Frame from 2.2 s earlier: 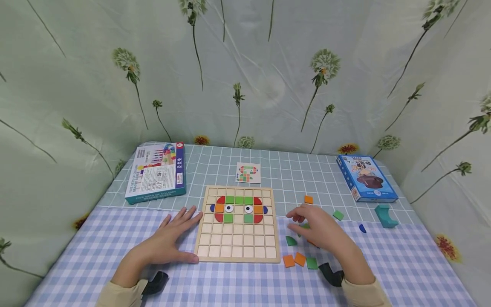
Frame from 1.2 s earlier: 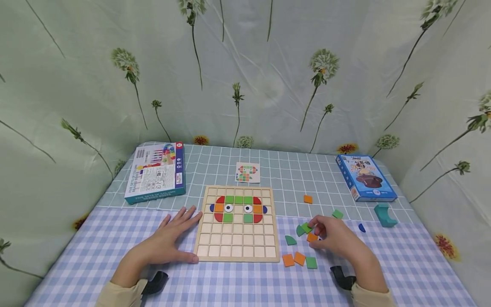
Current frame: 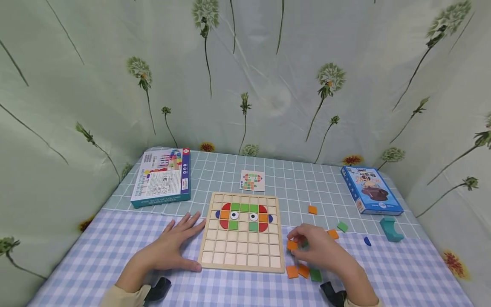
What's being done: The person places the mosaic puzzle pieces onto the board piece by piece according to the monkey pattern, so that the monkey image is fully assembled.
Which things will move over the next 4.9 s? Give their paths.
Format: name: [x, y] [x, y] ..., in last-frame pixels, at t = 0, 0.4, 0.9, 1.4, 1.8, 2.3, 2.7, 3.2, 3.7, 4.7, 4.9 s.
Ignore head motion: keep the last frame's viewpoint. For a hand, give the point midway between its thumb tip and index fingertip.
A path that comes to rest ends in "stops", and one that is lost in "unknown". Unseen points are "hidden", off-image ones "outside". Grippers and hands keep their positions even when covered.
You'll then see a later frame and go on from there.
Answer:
orange square tile: [292, 246] [266, 238] [247, 236] stops
orange square tile: [312, 210] [312, 210] [312, 210] [312, 210] [312, 210] [312, 210] [312, 210] [313, 209] [313, 209] [295, 209] [283, 213]
right hand: [288, 250] [263, 241] [243, 239] [240, 240] [239, 240] [267, 238] [309, 217] [311, 210] [309, 212] [291, 212] [279, 216]

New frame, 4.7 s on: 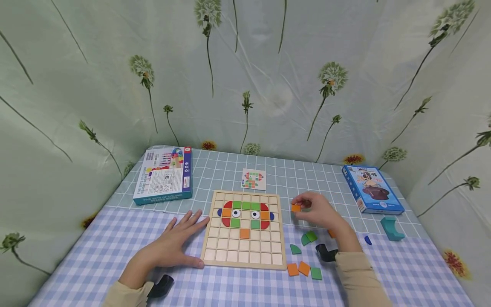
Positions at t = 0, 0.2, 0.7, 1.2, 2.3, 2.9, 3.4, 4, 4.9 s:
orange square tile: [296, 208] [284, 212] [253, 223] [237, 231] stops
right hand: [292, 211] [280, 215] [249, 228] [233, 235] [232, 239] [232, 240] [271, 232] [323, 232] [330, 235]

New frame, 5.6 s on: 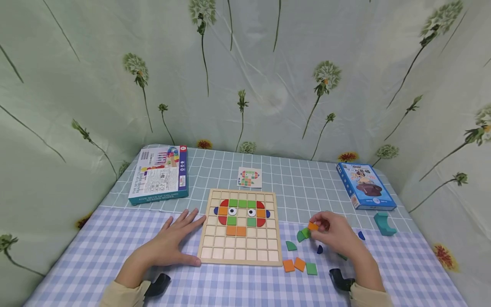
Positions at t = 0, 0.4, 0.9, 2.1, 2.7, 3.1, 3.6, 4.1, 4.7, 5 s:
orange square tile: [314, 227] [292, 229] [264, 239] [240, 242] stops
right hand: [310, 230] [290, 232] [261, 243] [238, 249] [238, 249] [238, 250] [255, 246] [292, 240] [298, 264] [297, 269]

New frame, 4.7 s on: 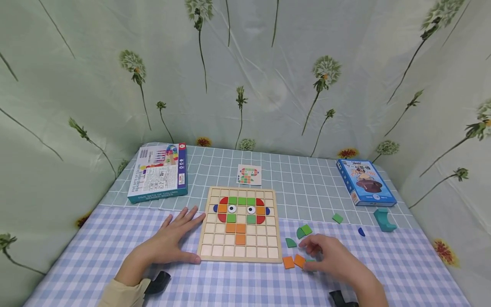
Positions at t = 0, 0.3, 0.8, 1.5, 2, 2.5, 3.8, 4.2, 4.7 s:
orange square tile: [299, 261] [300, 261] [301, 257] [271, 244] [246, 250] [241, 252] stops
right hand: [298, 261] [297, 266] [298, 263] [268, 249] [244, 254] [240, 258] [252, 253] [291, 234] [328, 219]

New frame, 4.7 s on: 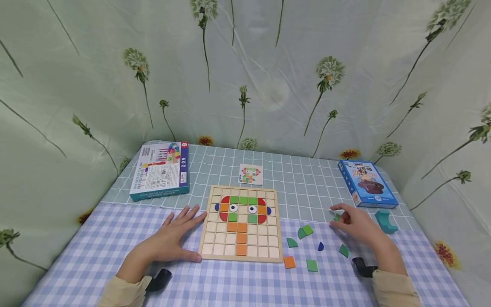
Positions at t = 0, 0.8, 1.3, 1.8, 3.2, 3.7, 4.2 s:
green square tile: [338, 217] [340, 219] [334, 219] [308, 216] [235, 236] [231, 238] [230, 238]
right hand: [330, 220] [340, 222] [334, 222] [307, 219] [234, 240] [230, 243] [230, 245]

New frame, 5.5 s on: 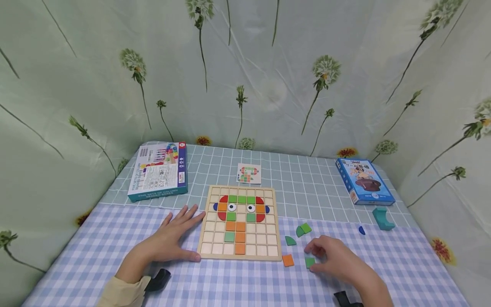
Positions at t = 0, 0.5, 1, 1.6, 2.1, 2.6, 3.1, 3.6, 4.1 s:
green square tile: [310, 263] [310, 262] [310, 263] [307, 256] [287, 249] [266, 242] [241, 241] [231, 245] [228, 248]
right hand: [304, 264] [305, 267] [306, 268] [302, 261] [284, 256] [261, 246] [237, 246] [227, 249] [223, 253]

